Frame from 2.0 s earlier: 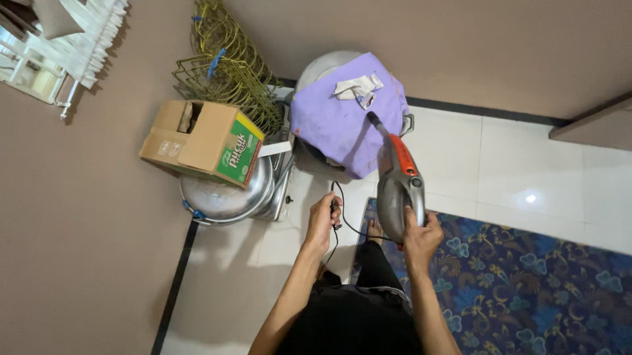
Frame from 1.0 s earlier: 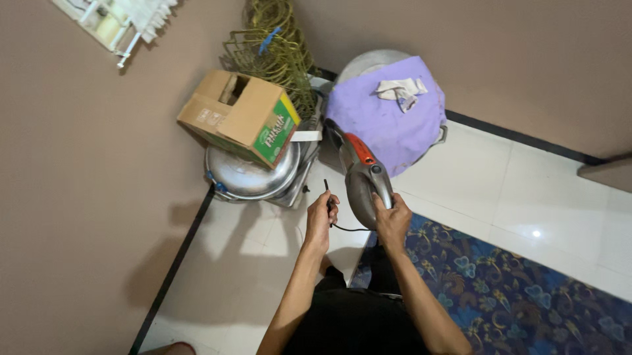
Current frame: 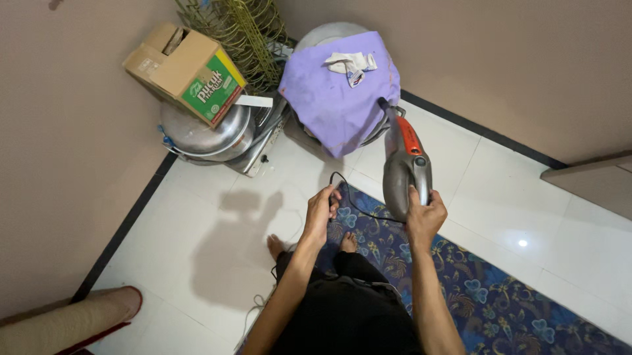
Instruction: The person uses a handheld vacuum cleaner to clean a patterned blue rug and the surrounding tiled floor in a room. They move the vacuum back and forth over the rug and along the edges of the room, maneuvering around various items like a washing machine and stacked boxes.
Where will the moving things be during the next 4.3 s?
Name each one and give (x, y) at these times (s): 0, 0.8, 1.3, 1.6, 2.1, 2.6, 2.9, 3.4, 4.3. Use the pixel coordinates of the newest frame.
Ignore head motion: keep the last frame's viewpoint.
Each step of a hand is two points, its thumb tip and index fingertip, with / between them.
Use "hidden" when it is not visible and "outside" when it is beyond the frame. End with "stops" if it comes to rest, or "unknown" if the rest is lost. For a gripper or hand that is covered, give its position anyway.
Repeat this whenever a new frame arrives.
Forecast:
gray and orange handheld vacuum cleaner: (407, 168) (337, 199) (352, 201) (373, 192) (363, 188) (381, 198) (413, 184) (444, 151) (446, 91)
black power cord: (334, 182) (281, 205) (280, 209) (299, 206) (297, 208) (309, 207) (324, 203) (340, 190) (377, 133)
left hand: (329, 186)/(338, 199) (278, 206)/(286, 218) (277, 210)/(286, 221) (295, 209)/(305, 220) (294, 210)/(304, 221) (307, 208)/(317, 219) (321, 206)/(332, 218) (336, 196)/(346, 211) (376, 138)/(385, 150)
right hand: (413, 188)/(417, 192) (345, 219)/(354, 221) (360, 218)/(367, 223) (380, 209)/(388, 211) (370, 201)/(381, 202) (393, 208)/(402, 209) (428, 202)/(431, 204) (458, 164)/(459, 172) (461, 99)/(462, 109)

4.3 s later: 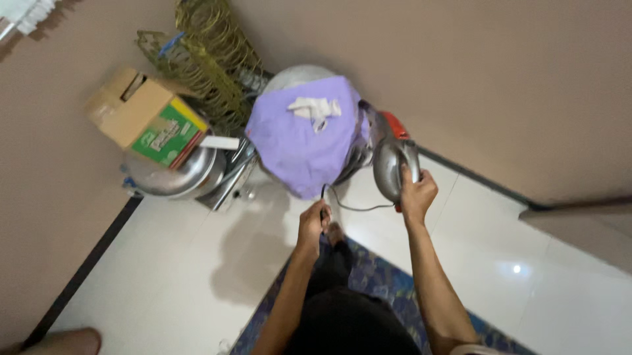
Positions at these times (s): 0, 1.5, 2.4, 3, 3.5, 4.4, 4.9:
gray and orange handheld vacuum cleaner: (394, 158) (461, 199) (369, 297) outside outside outside outside
black power cord: (324, 198) (390, 243) outside outside outside outside outside
left hand: (322, 203)/(331, 216) (389, 246)/(403, 254) outside outside outside outside outside
right hand: (408, 168)/(411, 176) (479, 201)/(481, 208) (390, 293)/(394, 295) outside outside outside outside

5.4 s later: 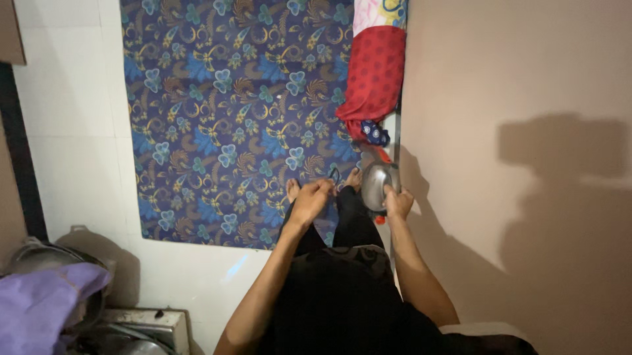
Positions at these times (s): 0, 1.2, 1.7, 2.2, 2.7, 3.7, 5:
gray and orange handheld vacuum cleaner: (379, 180) (353, 249) (362, 301) (343, 313) (310, 306) (349, 331) (228, 302)
black power cord: (335, 177) (296, 252) (302, 321) (267, 337) (228, 339) outside outside
left hand: (328, 183)/(333, 195) (293, 257)/(292, 270) (298, 325)/(297, 336) (263, 337)/(262, 351) (224, 342)/(226, 354) outside outside
right hand: (387, 187)/(388, 190) (352, 254)/(352, 256) (360, 306)/(361, 307) (340, 316)/(344, 316) (307, 317)/(311, 312) (347, 336)/(349, 335) (228, 317)/(237, 308)

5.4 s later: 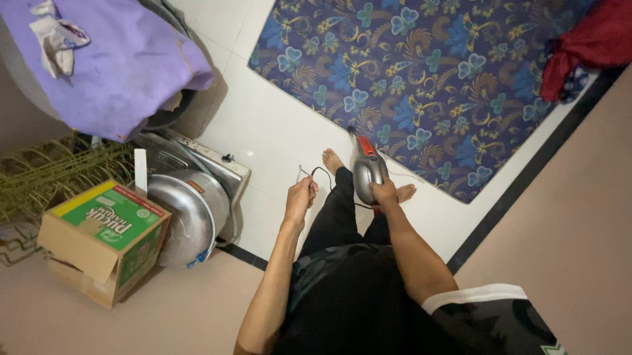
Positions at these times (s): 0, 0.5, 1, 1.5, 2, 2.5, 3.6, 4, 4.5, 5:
gray and orange handheld vacuum cleaner: (369, 170) (407, 196) (435, 206) (426, 193) (380, 153) (323, 91) outside outside (266, 36) outside
black power cord: (313, 176) (356, 186) (385, 207) (368, 202) (334, 174) (289, 167) (309, 48) (276, 62) (228, 87) (209, 54)
left hand: (309, 178)/(316, 192) (350, 187)/(354, 202) (378, 213)/(383, 226) (359, 200)/(367, 212) (332, 179)/(344, 188) (289, 174)/(304, 179) (309, 52)/(327, 62) (277, 71)/(296, 72) (230, 94)/(243, 99) (224, 56)/(236, 66)
right hand: (370, 184)/(376, 179) (410, 205)/(411, 205) (439, 208)/(438, 212) (432, 192)/(430, 194) (385, 151)/(386, 156) (335, 97)/(332, 88) outside (325, 4)/outside (273, 36)/(271, 23) outside

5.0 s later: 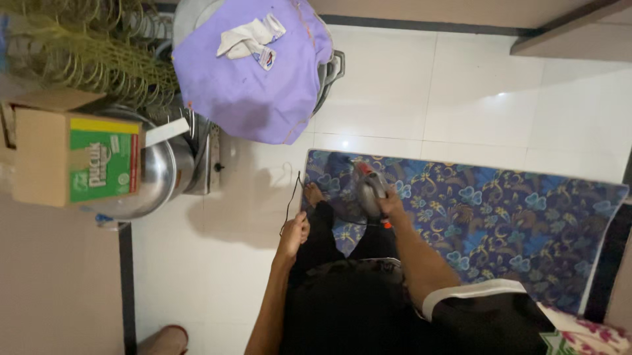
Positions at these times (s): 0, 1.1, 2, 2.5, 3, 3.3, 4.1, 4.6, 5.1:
gray and orange handheld vacuum cleaner: (370, 189) (465, 177) (398, 110) (467, 80) (460, 55) (409, 43) (462, 22) (543, 14) outside
black power cord: (299, 200) (389, 189) (346, 91) (386, 67) (400, 50) (373, 25) outside outside outside
left hand: (303, 213)/(300, 230) (389, 191)/(390, 204) (357, 97)/(354, 115) (386, 77)/(385, 94) (393, 61)/(394, 75) (366, 32)/(365, 47) (478, 14)/(457, 29) (546, 12)/(520, 25) outside
right hand: (374, 198)/(382, 189) (473, 183)/(473, 181) (404, 119)/(408, 115) (473, 81)/(475, 84) (456, 58)/(456, 58) (406, 50)/(410, 51) (454, 28)/(454, 34) (550, 8)/(541, 11) outside

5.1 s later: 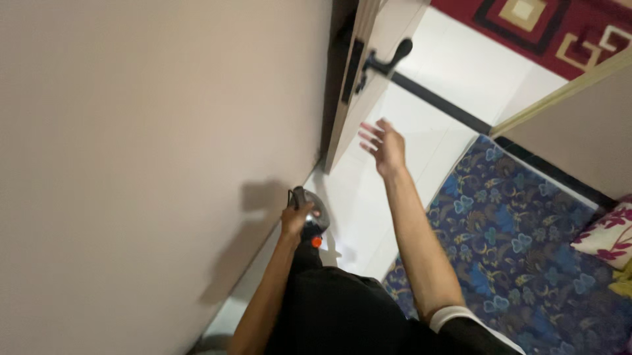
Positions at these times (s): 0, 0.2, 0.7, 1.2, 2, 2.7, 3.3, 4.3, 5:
gray and orange handheld vacuum cleaner: (311, 213) (309, 188) (314, 171) (330, 169) (376, 150) (358, 174) (350, 185) (369, 133) (385, 108)
black power cord: (289, 198) (289, 170) (300, 152) (320, 149) (365, 126) (330, 171) (323, 206) (348, 150) (359, 126)
wooden door with black handle: (370, 64) (370, 64) (395, 64) (453, 90) (515, 38) (444, 149) stops
left hand: (313, 202)/(313, 202) (313, 180)/(313, 180) (319, 165)/(318, 169) (337, 164)/(336, 166) (383, 138)/(378, 142) (370, 186)/(358, 181) (320, 209)/(322, 220) (351, 155)/(350, 166) (362, 130)/(360, 140)
right hand: (382, 122)/(374, 123) (402, 67)/(388, 79) (408, 78)/(402, 83) (485, 98)/(476, 100) (529, 108)/(522, 108) (380, 164)/(369, 179) (341, 191)/(339, 199) (366, 140)/(364, 149) (380, 109)/(380, 117)

